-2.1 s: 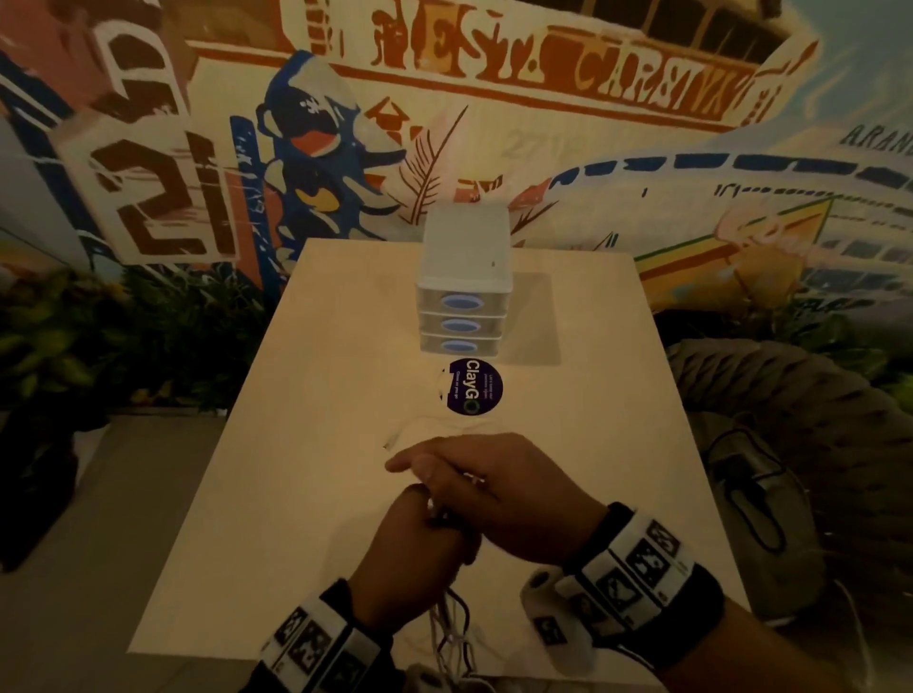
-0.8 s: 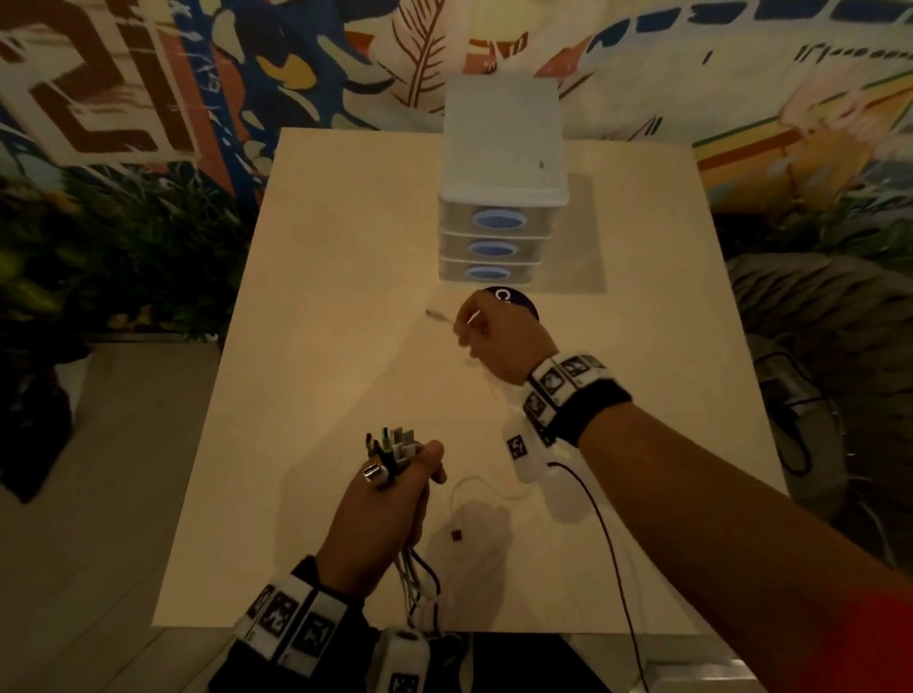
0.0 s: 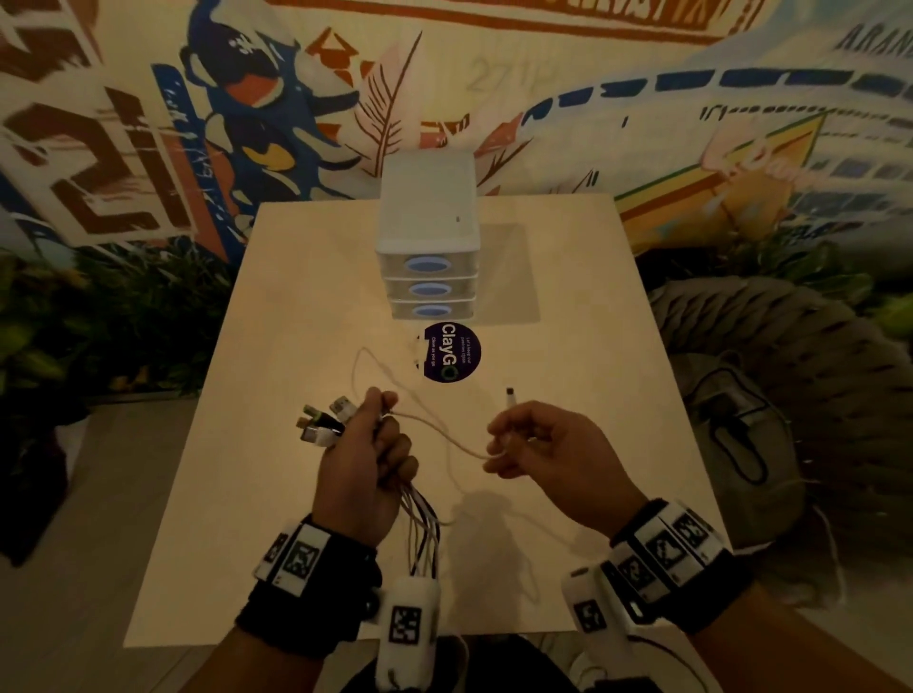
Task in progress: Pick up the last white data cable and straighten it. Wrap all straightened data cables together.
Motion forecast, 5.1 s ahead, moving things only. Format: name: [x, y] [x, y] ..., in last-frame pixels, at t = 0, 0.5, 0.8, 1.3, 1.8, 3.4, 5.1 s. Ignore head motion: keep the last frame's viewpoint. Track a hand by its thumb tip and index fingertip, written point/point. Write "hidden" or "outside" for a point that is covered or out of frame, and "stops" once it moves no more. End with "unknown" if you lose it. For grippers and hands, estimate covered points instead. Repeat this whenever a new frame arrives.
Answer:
white data cable: [445, 436] [467, 476] [474, 486] [471, 456] [517, 435] hidden hidden
bundle of black and white data cables: [388, 474] [381, 481] [380, 482] [478, 507] [425, 503] [417, 512] [481, 667]
left hand: [375, 392]/[400, 402] [352, 390]/[380, 401] [372, 386]/[395, 409] [527, 477]/[532, 510] [463, 464]/[484, 445] [419, 404]/[432, 471] unknown
right hand: [509, 434]/[496, 435] [579, 525]/[571, 529] [576, 548]/[571, 550] [457, 416]/[462, 456] [529, 367]/[515, 383] [514, 599]/[499, 482] [308, 569]/[301, 524]

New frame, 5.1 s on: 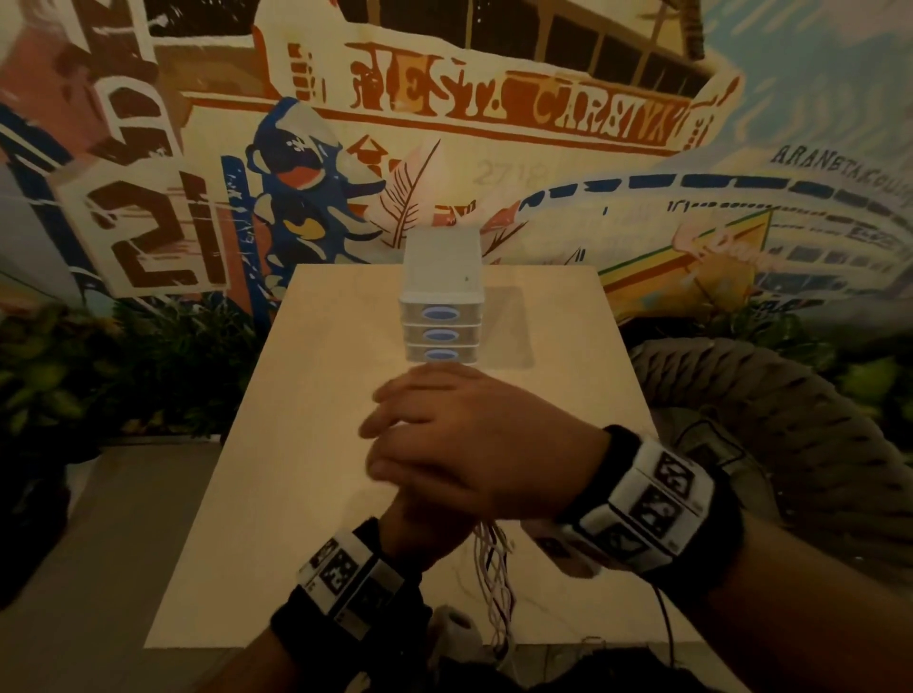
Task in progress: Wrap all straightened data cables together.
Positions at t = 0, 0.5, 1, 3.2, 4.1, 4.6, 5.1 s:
bundle of black and white data cables: [485, 543] [468, 536] [428, 439] [414, 440] [408, 427] [424, 442] [446, 447]
right hand: [377, 464]/[365, 452] [416, 398]/[397, 405] [421, 471]/[434, 501] [410, 476]/[412, 496] [398, 495]/[441, 514] [447, 452]/[460, 481] [463, 426]/[473, 450]

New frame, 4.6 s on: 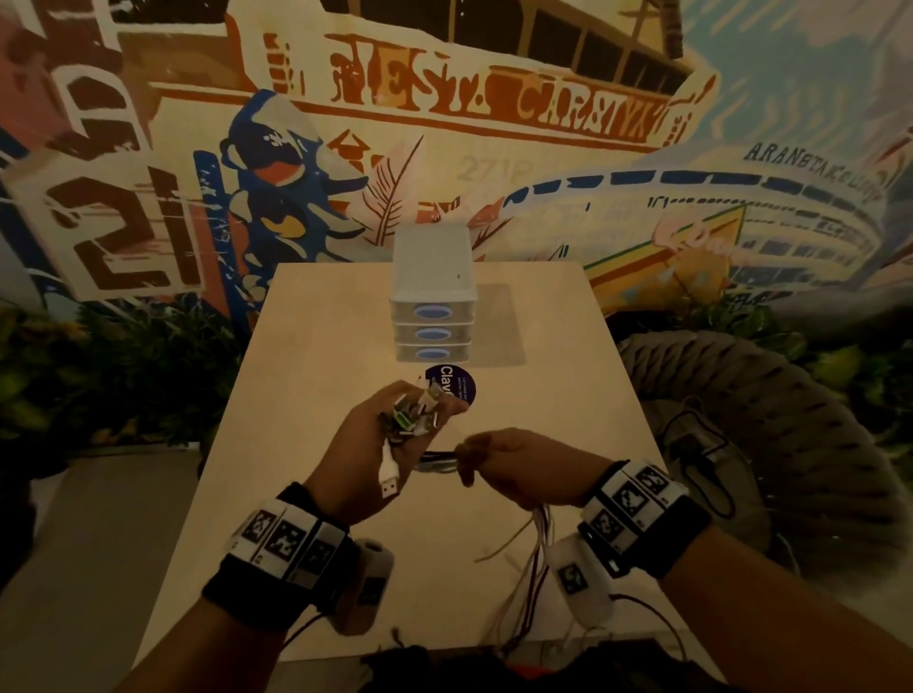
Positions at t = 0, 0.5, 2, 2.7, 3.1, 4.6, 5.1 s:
bundle of black and white data cables: [432, 446] [452, 449] [457, 436] [456, 395] [419, 389] [491, 464] [491, 472]
left hand: [458, 424]/[461, 416] [430, 453]/[467, 418] [482, 477]/[467, 368] [490, 371]/[503, 399] [420, 321]/[440, 353] [462, 479]/[476, 451] [468, 469]/[457, 472]
right hand: [456, 455]/[468, 484] [469, 427]/[482, 452] [476, 466]/[495, 479] [456, 441]/[448, 442] [452, 472]/[473, 494] [464, 404]/[491, 473] [463, 494]/[484, 493]

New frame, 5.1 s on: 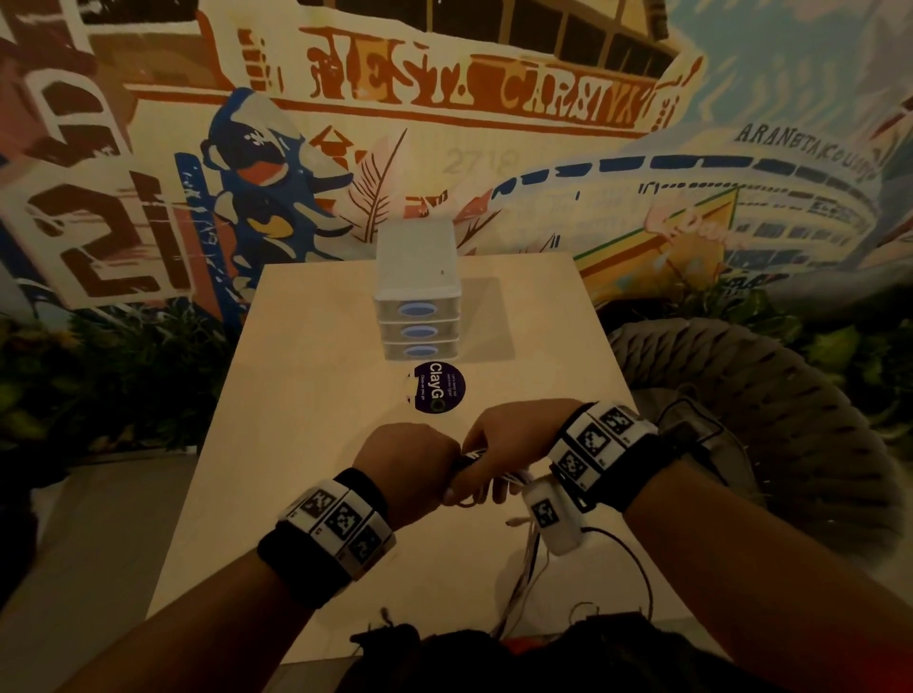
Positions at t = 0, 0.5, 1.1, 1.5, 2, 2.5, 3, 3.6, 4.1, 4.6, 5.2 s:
bundle of black and white data cables: [472, 472] [444, 475] [456, 419] [432, 425] [398, 408] [458, 470] [460, 470] [450, 480] [452, 476] [453, 474] [423, 426]
left hand: [450, 469]/[440, 472] [430, 468]/[420, 476] [473, 452]/[479, 426] [481, 422]/[475, 433] [442, 402]/[426, 400] [458, 477]/[490, 428] [452, 475]/[441, 472] [445, 487]/[428, 489] [443, 483]/[426, 482] [454, 486]/[450, 460] [489, 445]/[513, 390]
right hand: [441, 496]/[465, 493] [436, 494]/[461, 501] [452, 455]/[470, 468] [424, 493]/[416, 478] [462, 456]/[471, 490] [479, 449]/[493, 484] [434, 498]/[459, 503] [444, 513]/[450, 509] [444, 504]/[446, 512] [446, 498]/[458, 512] [423, 461]/[385, 440]

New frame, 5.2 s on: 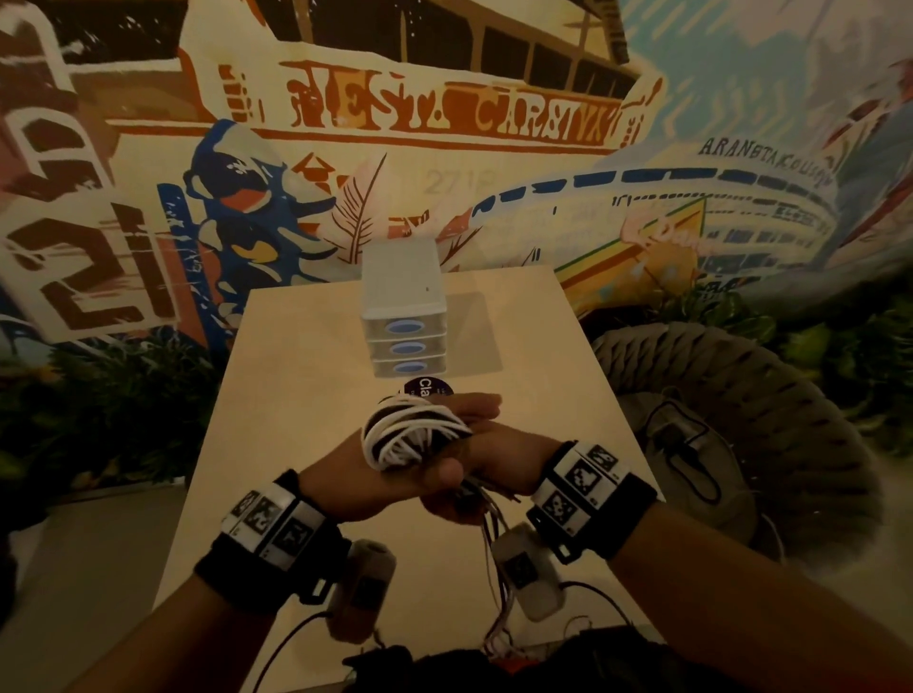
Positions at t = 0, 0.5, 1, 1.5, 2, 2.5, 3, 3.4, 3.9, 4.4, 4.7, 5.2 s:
bundle of black and white data cables: [414, 436] [356, 391] [404, 411] [395, 410] [447, 478] [460, 491] [432, 442] [426, 422] [414, 433] [368, 406] [402, 440] [446, 481]
left hand: [476, 450]/[497, 397] [403, 370]/[402, 388] [430, 411]/[438, 403] [425, 405]/[428, 391] [428, 467]/[456, 425] [437, 482]/[431, 476] [436, 476]/[436, 412] [437, 415]/[445, 417] [452, 434]/[465, 398] [411, 386]/[402, 402] [430, 444]/[435, 433] [436, 492]/[445, 475]
right hand: [415, 470]/[378, 452] [423, 464]/[435, 489] [434, 441]/[426, 480] [434, 468]/[446, 491] [454, 389]/[462, 476] [432, 507]/[447, 502] [454, 469]/[466, 477] [425, 438]/[446, 471] [408, 456]/[402, 476] [429, 463]/[459, 486] [466, 478]/[481, 502] [442, 432]/[466, 498]

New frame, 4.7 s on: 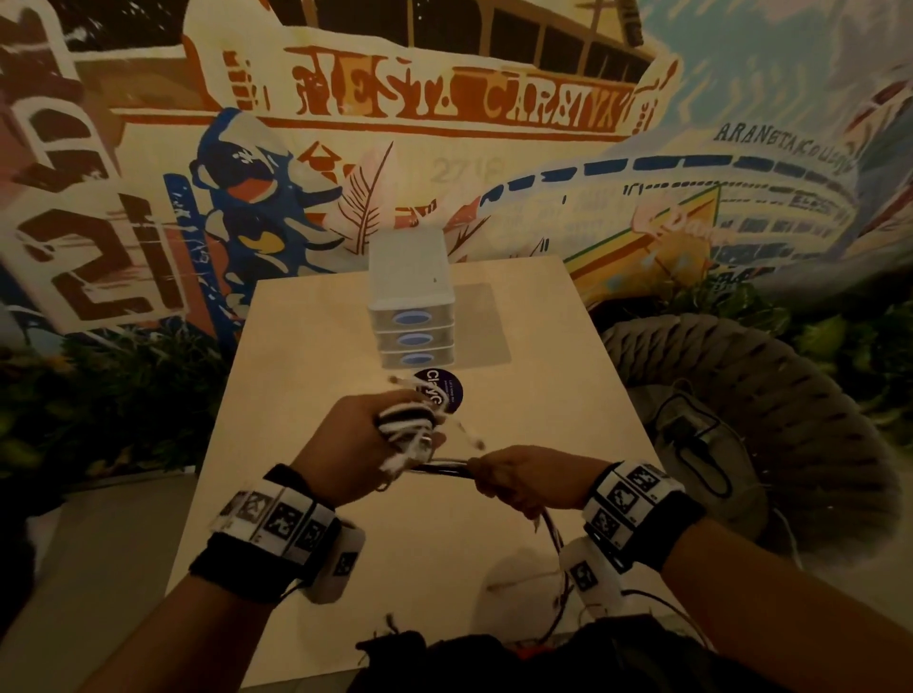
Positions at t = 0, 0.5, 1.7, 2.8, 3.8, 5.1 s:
bundle of black and white data cables: [409, 433] [454, 474] [461, 468] [408, 402] [456, 469] [457, 483]
left hand: [438, 438]/[443, 426] [444, 485]/[453, 468] [471, 492]/[472, 393] [436, 387]/[443, 385] [456, 470]/[472, 452] [459, 477]/[456, 466]
right hand: [475, 471]/[490, 496] [451, 425]/[475, 492] [468, 497]/[472, 501] [433, 476]/[433, 486] [474, 462]/[454, 492] [452, 517]/[457, 510]

